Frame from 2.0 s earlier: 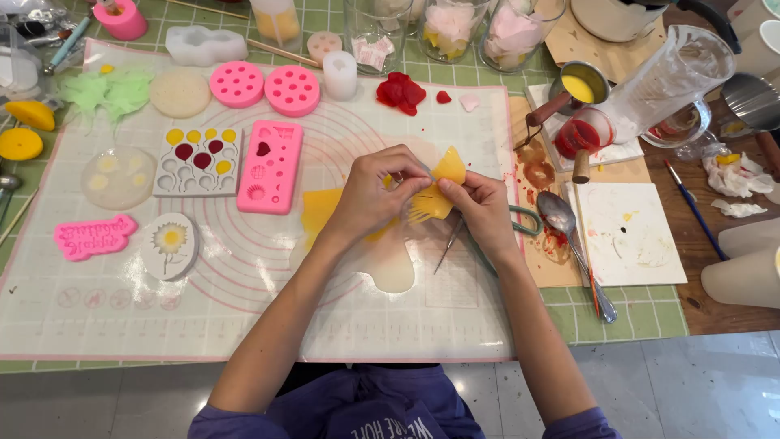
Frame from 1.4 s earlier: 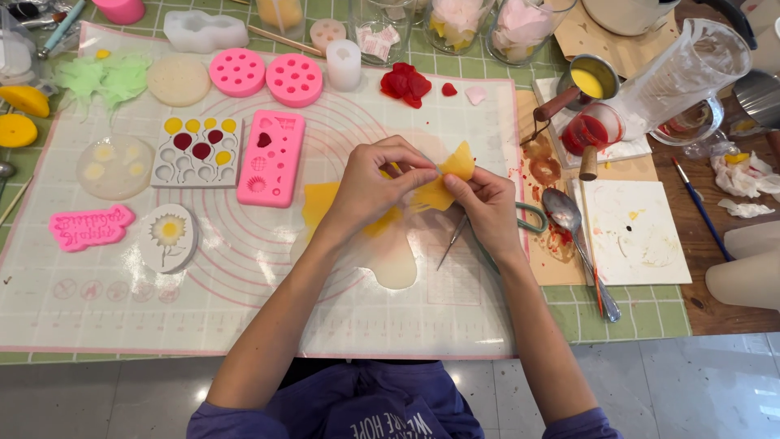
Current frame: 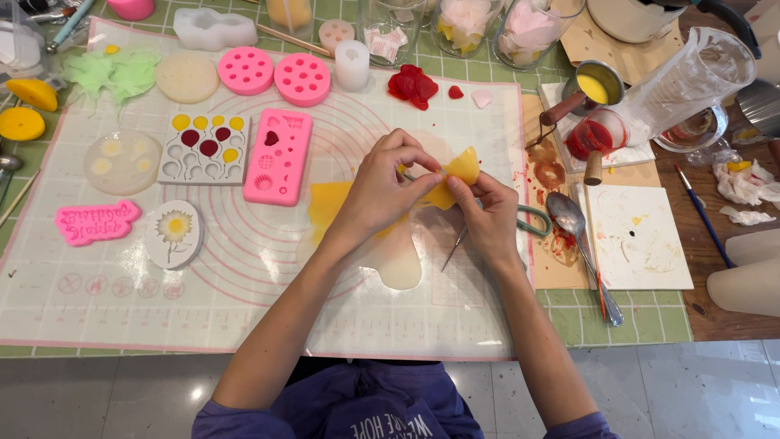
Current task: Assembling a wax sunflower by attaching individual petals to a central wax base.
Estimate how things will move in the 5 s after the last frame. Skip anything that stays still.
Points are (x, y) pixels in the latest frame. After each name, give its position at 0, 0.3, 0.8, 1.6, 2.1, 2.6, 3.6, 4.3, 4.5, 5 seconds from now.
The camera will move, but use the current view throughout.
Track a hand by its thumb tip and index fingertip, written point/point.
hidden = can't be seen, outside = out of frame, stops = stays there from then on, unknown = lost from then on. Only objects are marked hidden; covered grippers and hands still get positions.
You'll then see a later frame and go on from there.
left hand: (435, 172)/(432, 168) (434, 169)/(435, 169) (438, 179)/(442, 173) (437, 186)/(437, 183) (433, 170)/(436, 169) (433, 174)/(433, 171) (435, 187)/(430, 179) (435, 184)/(429, 184) (432, 181)/(429, 179) (441, 182)/(435, 179)

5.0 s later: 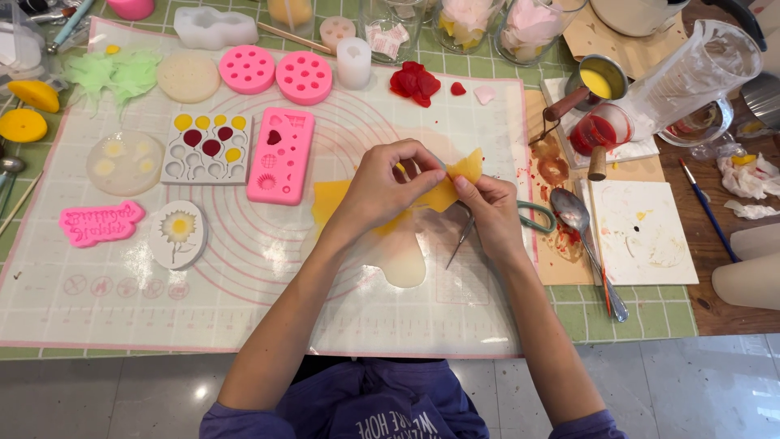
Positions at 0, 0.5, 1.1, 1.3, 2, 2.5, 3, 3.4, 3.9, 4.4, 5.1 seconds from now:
left hand: (441, 178)/(434, 176) (438, 177)/(438, 172) (441, 174)/(437, 168) (441, 172)/(437, 168) (439, 173)/(435, 167) (428, 178)/(433, 173) (437, 174)/(431, 169) (433, 169)/(430, 167) (431, 170)/(430, 173) (411, 149)/(411, 161) (430, 165)/(429, 164)

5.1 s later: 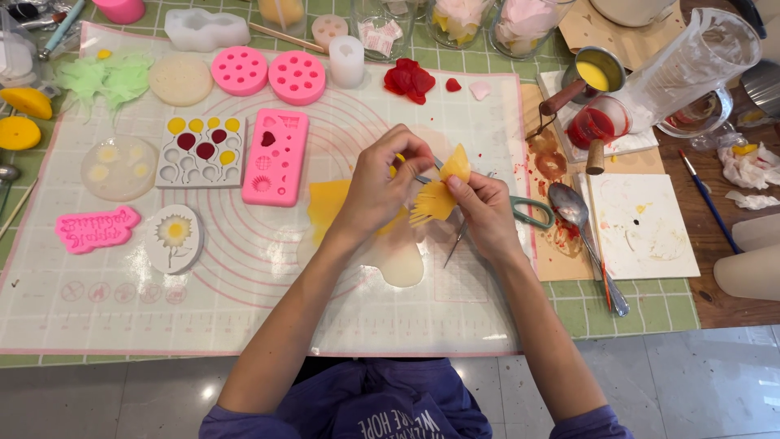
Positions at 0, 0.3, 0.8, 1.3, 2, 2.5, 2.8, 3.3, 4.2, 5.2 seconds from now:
fringed yellow wax sheet: (442, 187) (449, 180) (450, 185) (448, 188) (444, 187) (442, 189) (447, 195) stops
left hand: (425, 162)/(424, 161) (407, 138)/(404, 159) (437, 167)/(437, 165) (432, 173)/(436, 169) (434, 174)/(432, 177) (430, 169)/(435, 171) (432, 176)/(437, 168) (438, 170)/(440, 170) (441, 176)/(443, 169) (425, 160)/(423, 158)

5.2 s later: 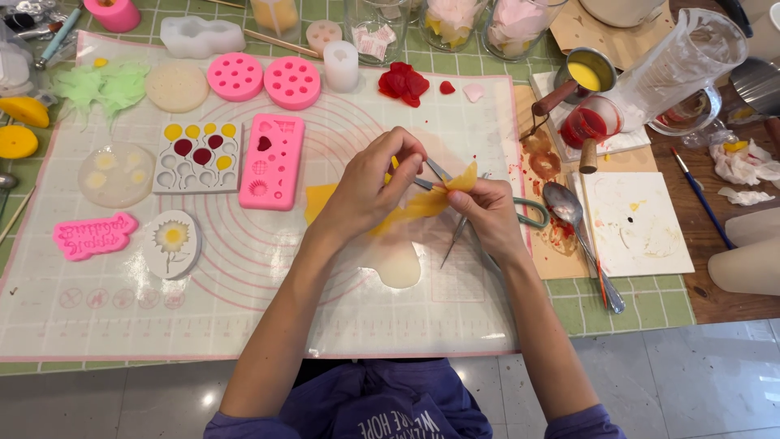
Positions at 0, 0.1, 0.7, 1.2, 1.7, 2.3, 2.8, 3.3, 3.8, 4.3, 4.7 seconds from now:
fringed yellow wax sheet: (445, 193) (447, 192) (453, 194) (447, 191) (451, 184) (479, 180) (490, 173) (471, 164) stops
left hand: (418, 161)/(416, 159) (419, 163)/(419, 160) (440, 182)/(443, 176) (432, 176)/(427, 175) (423, 152)/(418, 160) (421, 129)/(413, 157) (484, 139)/(489, 128) (465, 155)/(469, 146) (459, 155)/(459, 146) (461, 158)/(457, 154) (459, 159)/(456, 154)
right hand: (450, 194)/(440, 185) (455, 192)/(445, 179) (461, 186)/(446, 178) (452, 188)/(441, 179) (461, 178)/(447, 170) (493, 168)/(477, 166) (505, 162)/(493, 155) (481, 159)/(464, 154) (477, 157)/(461, 155) (476, 156)/(460, 153) (471, 160)/(457, 158)

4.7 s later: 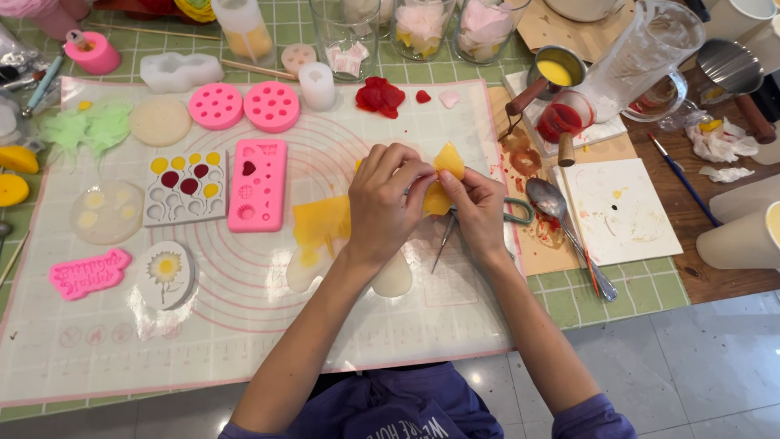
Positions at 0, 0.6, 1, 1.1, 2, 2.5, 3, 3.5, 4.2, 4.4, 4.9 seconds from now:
fringed yellow wax sheet: (442, 179) (435, 183) (436, 181) (435, 181) (437, 184) (432, 191) (429, 198) (430, 203) (433, 204) (435, 201) (442, 203)
left hand: (431, 176)/(427, 172) (417, 173)/(417, 162) (425, 176)/(423, 170) (423, 177)/(423, 171) (425, 176)/(419, 172) (422, 176)/(422, 171) (421, 189)/(422, 183) (417, 188)/(418, 184) (417, 180)/(414, 179) stops
right hand: (446, 175)/(433, 173) (446, 174)/(432, 176) (435, 180)/(432, 174) (435, 180)/(432, 173) (443, 180)/(434, 173) (440, 185)/(428, 179) (438, 190)/(426, 184) (436, 193)/(423, 189) (441, 191)/(426, 184) (444, 189)/(430, 184) (453, 186)/(436, 188)

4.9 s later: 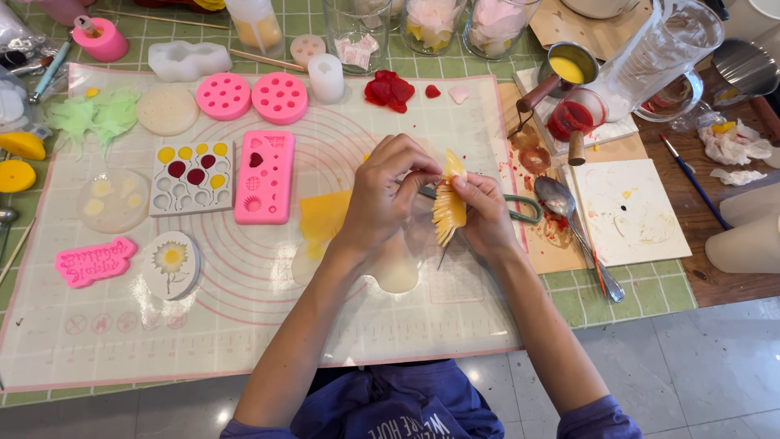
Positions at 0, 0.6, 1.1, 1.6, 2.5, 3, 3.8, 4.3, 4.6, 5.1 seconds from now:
fringed yellow wax sheet: (450, 196) (450, 196) (446, 196) (444, 199) (448, 196) (448, 196) (432, 193) stops
left hand: (431, 174)/(432, 169) (438, 179)/(436, 173) (436, 182)/(433, 174) (431, 185)/(432, 178) (429, 181)/(436, 169) (431, 179)/(432, 175) (426, 177)/(426, 172) (406, 148)/(399, 158) (427, 177)/(424, 177) (423, 170)/(416, 168)
right hand: (461, 179)/(444, 181) (461, 180)/(444, 180) (458, 182)/(441, 177) (454, 185)/(437, 180) (458, 182)/(442, 179) (458, 182)/(441, 180) (442, 194)/(431, 184) (446, 179)/(432, 178) stops

